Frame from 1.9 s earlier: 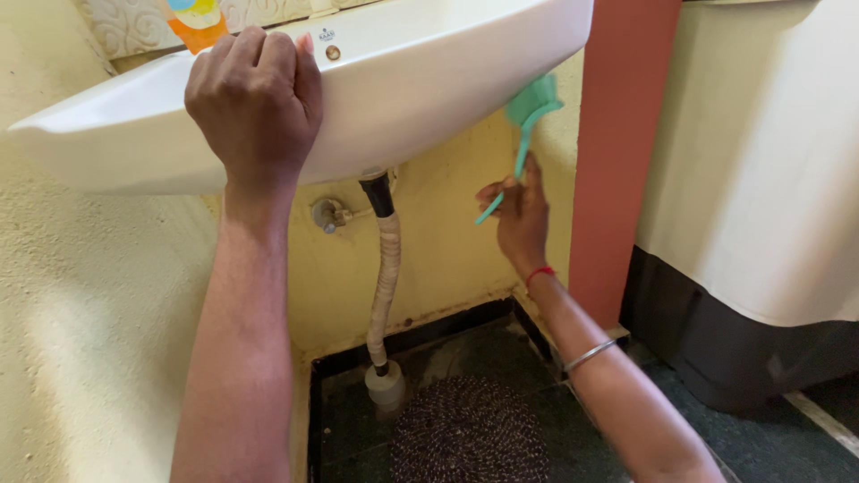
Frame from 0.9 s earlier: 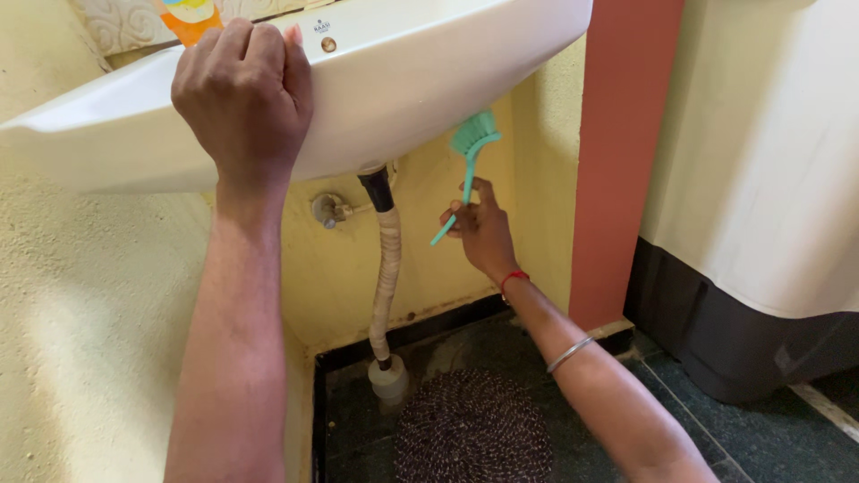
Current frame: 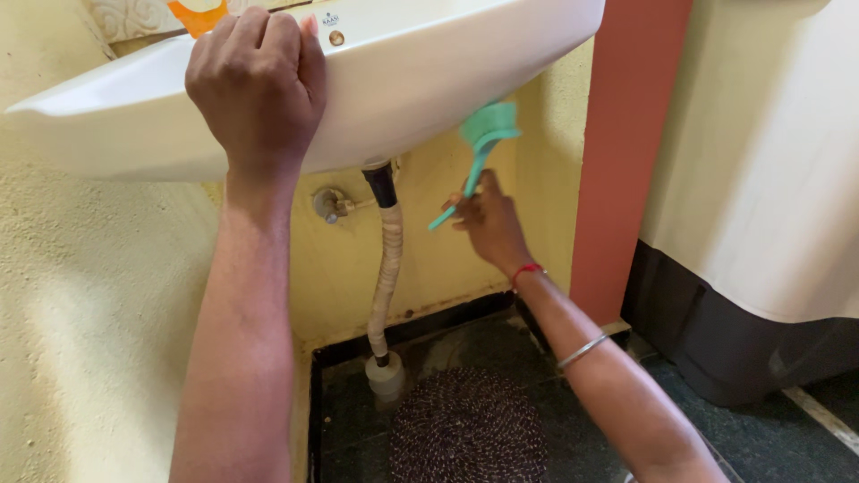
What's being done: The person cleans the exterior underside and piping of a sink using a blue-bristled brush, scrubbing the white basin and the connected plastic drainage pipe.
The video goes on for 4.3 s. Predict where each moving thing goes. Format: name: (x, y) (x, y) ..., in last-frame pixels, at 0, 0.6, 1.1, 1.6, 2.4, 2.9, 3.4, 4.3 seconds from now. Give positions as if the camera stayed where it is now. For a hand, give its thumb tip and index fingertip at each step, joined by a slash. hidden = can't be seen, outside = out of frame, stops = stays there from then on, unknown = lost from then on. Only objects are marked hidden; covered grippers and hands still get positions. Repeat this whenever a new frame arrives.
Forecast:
turquoise scrub brush: (479, 158) (455, 182) (488, 146) (465, 166) (642, 40) (598, 28) (531, 57) (486, 88)
left hand: (297, 30)/(284, 70) (300, 31)/(286, 70) (288, 23)/(287, 52) (293, 28)/(289, 49) (302, 35)/(289, 68) (301, 38)/(289, 67) (296, 37)/(284, 67) (292, 35)/(278, 65)
right hand: (457, 195)/(468, 188) (439, 215)/(451, 211) (461, 188)/(471, 172) (445, 206)/(459, 190) (667, 52)/(674, 55) (616, 33)/(620, 33) (555, 56)/(565, 50) (500, 90)/(520, 79)

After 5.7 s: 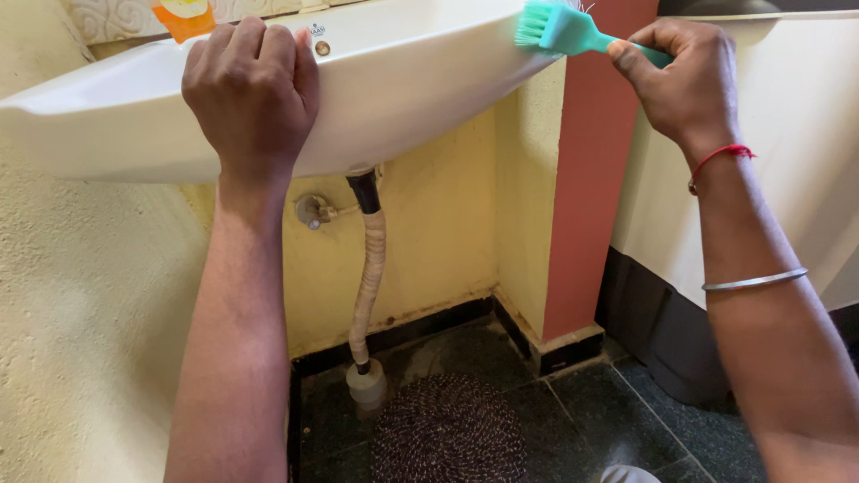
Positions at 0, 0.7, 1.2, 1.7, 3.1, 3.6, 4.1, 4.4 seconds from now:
turquoise scrub brush: (601, 43) (541, 69) (551, 58) (570, 48) (584, 54) (468, 97) (398, 144) (380, 136)
right hand: (618, 54)/(628, 62) (560, 77)/(574, 80) (577, 78)/(588, 76) (591, 70)/(599, 63) (592, 65)/(605, 80) (474, 109)/(477, 119) (412, 159)/(420, 162) (436, 143)/(439, 136)

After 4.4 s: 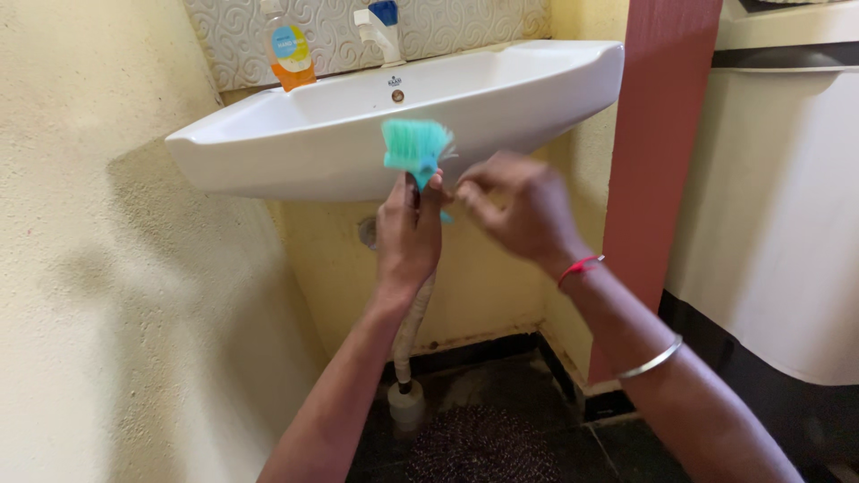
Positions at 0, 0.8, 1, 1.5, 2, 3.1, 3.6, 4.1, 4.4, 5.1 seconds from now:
turquoise scrub brush: (423, 174) (439, 180) (442, 205) (445, 189) (460, 161) (416, 165) (395, 183) (396, 200) (398, 190) (375, 219)
left hand: (436, 176)/(437, 175) (442, 190)/(442, 195) (449, 208)/(452, 209) (454, 192)/(464, 198) (467, 168)/(481, 171) (422, 168)/(442, 175) (398, 185)/(419, 188) (403, 198)/(418, 204) (403, 190)/(422, 196) (382, 214)/(404, 219)
right hand: (468, 183)/(471, 178) (490, 107)/(520, 57) (490, 109)/(519, 60) (489, 109)/(518, 61) (490, 113)/(518, 63) (498, 113)/(523, 70) (492, 116)/(519, 71) (467, 131)/(506, 58) (472, 110)/(483, 80) (467, 107)/(484, 92)

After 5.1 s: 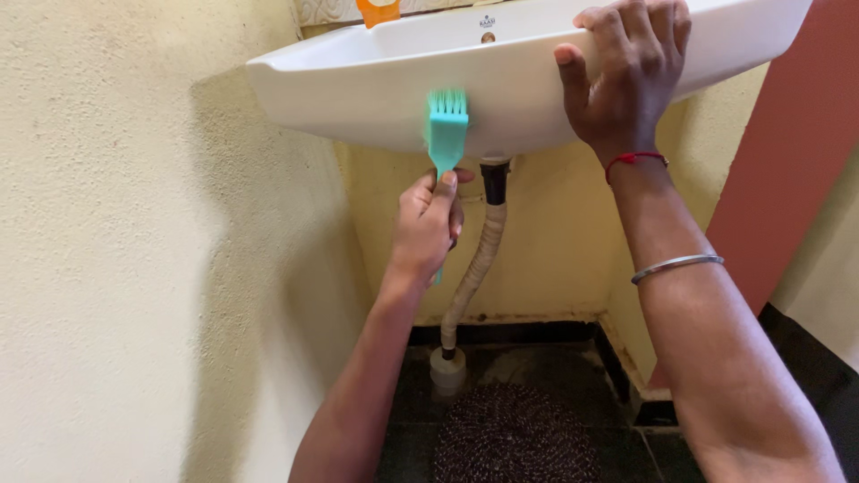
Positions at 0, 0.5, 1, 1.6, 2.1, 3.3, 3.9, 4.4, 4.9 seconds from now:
turquoise scrub brush: (443, 174) (432, 159) (415, 120) (435, 158) (435, 167) (447, 143) (424, 181) (432, 175) (420, 130)
left hand: (451, 169)/(474, 177) (434, 158)/(461, 166) (418, 120)/(450, 133) (442, 153)/(465, 166) (439, 162)/(465, 173) (454, 135)/(481, 152) (430, 175)/(456, 189) (438, 168)/(465, 182) (423, 129)/(456, 148)
right hand: (566, 48)/(586, 33) (567, 47)/(587, 31) (568, 51)/(588, 32) (566, 58)/(584, 37) (559, 60)/(580, 38) (544, 70)/(565, 29) (497, 57)/(497, 62) (490, 59)/(490, 62) (487, 63)/(488, 64)

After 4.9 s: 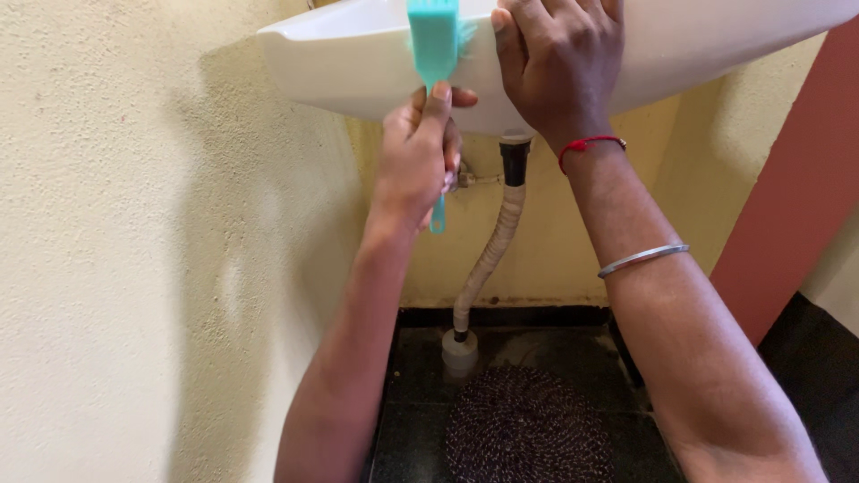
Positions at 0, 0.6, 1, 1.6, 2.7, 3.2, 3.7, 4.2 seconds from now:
turquoise scrub brush: (435, 91) (438, 91) (451, 143) (446, 85) (444, 106) (444, 117) (440, 128) (427, 77)
left hand: (439, 91)/(472, 113) (444, 89)/(477, 109) (455, 138)/(484, 153) (453, 79)/(487, 100) (450, 100)/(482, 120) (447, 110)/(476, 129) (444, 125)/(472, 143) (432, 76)/(463, 97)
right hand: (512, 17)/(512, 19) (515, 14)/(515, 23) (514, 11)/(516, 23) (515, 13)/(515, 18) (510, 16)/(509, 21) (513, 27)/(511, 17) (483, 12)/(486, 19) (485, 3)/(487, 16)

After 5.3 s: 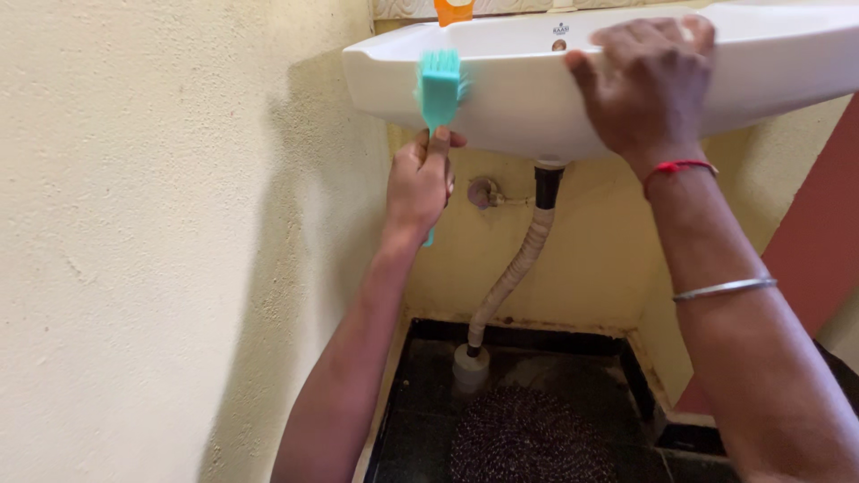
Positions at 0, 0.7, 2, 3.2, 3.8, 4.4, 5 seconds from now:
turquoise scrub brush: (435, 134) (441, 148) (476, 151) (351, 139) (409, 164) (429, 170) (443, 84)
left hand: (443, 128)/(463, 150) (443, 147)/(463, 168) (477, 155)/(485, 185) (346, 130)/(362, 159) (405, 166)/(431, 164) (431, 171)/(453, 161) (414, 211)/(381, 175)
right hand: (569, 62)/(594, 47) (584, 70)/(608, 56) (579, 53)/(606, 44) (585, 63)/(608, 51) (571, 73)/(609, 39) (456, 236)/(467, 165) (483, 117)/(486, 89)

